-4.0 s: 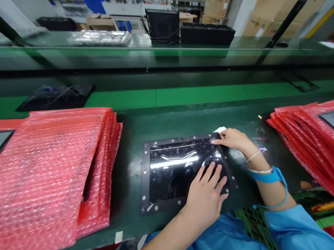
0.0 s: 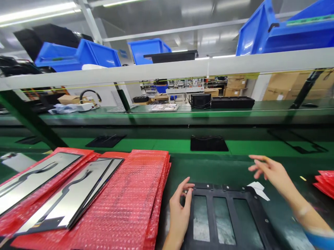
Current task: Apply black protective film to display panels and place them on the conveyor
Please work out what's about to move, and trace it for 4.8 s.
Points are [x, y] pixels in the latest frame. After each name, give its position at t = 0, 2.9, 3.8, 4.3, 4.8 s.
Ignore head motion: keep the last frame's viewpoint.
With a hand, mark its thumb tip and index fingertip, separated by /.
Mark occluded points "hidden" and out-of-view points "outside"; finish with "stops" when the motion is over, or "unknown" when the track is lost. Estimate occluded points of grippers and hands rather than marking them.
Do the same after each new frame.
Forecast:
black display panel with silver back: hidden [134, 183] [134, 183] [142, 182] [127, 176]
thin black bezel frame: [297, 141] [267, 137] [229, 199] [229, 227] [227, 228]
right hand: [252, 157]/[248, 159] [262, 150]/[266, 145] [266, 219]/[247, 199] outside/[252, 239] [261, 249]/[245, 235]

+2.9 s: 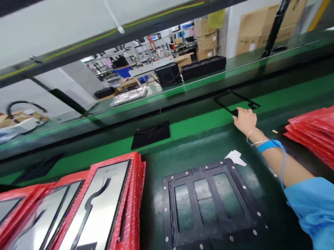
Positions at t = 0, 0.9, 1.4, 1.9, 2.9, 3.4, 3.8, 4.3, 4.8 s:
black display panel with silver back: [102, 205] [102, 205] [114, 200] [74, 217] [176, 233] [221, 180] [221, 206] stops
thin black bezel frame: [237, 102] [206, 187] [210, 214] [205, 221] [210, 230] [210, 230] hidden hidden hidden
right hand: [235, 117]/[238, 111] [241, 193]/[221, 183] [256, 235]/[230, 220] [237, 233]/[221, 223] outside [241, 194]/[248, 182] [239, 203]/[242, 185] [231, 206]/[237, 190] [232, 205]/[234, 183]

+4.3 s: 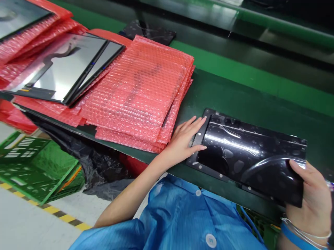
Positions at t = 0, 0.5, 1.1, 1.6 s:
black display panel with silver back: [252, 158] [251, 159] [249, 156] [241, 151]
left hand: [206, 149]/[205, 121] [205, 148]/[210, 136] [207, 145]/[211, 135] [224, 151]/[222, 138]
right hand: [286, 165]/[288, 159] [286, 166]/[286, 152] unknown

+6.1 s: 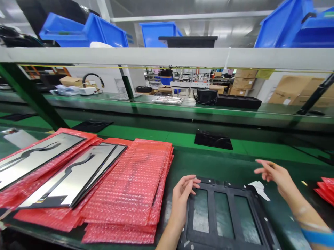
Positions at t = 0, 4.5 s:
thin black bezel frame: [312, 149] [230, 144]
left hand: [192, 180]/[194, 178] [129, 137]/[129, 132]
right hand: [256, 160]/[255, 163] [240, 155]/[236, 149]

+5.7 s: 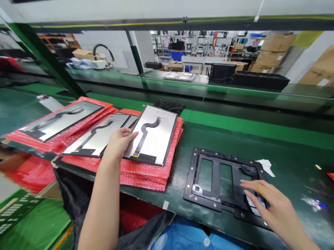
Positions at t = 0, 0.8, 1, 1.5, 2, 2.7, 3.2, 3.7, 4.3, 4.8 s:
black display panel with silver back: [151, 135] [262, 150] [251, 168] [238, 187] [239, 188] [238, 187] [235, 183] [235, 184] [225, 180] [221, 181]
left hand: [140, 134]/[130, 135] [197, 154]/[194, 139] [194, 153]/[189, 144] [201, 179]/[198, 155] [202, 180]/[200, 157] [202, 179]/[203, 161] [201, 178]/[205, 165] [200, 177]/[204, 166] [236, 199]/[240, 183] [261, 215]/[261, 199]
right hand: [251, 192]/[244, 189] [284, 171]/[286, 172] [281, 178]/[286, 175] [259, 188]/[262, 181] [259, 189]/[266, 181] [255, 187]/[263, 180] [254, 183]/[259, 176] [256, 179]/[273, 194] [262, 169]/[269, 177] [250, 168]/[267, 173]

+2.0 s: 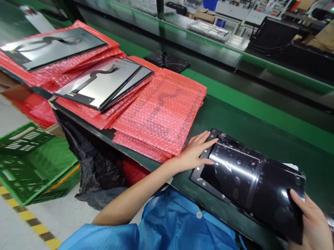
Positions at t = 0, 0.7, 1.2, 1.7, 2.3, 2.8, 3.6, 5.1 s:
black display panel with silver back: [253, 185] [254, 184] [251, 179] [248, 178] [235, 170] [229, 170] [252, 172] [270, 143]
left hand: [213, 166]/[216, 140] [214, 165]/[220, 147] [212, 163]/[221, 151] [212, 162]/[219, 151] [250, 198]/[261, 183] [273, 219]/[276, 203] [272, 151]/[269, 142] [235, 109]/[213, 113]
right hand: [283, 196]/[287, 187] [282, 194]/[288, 187] [285, 190]/[287, 183] [280, 183]/[291, 202] [282, 171]/[290, 183] [264, 166]/[288, 178] [297, 176]/[289, 180] [333, 172]/[312, 176]

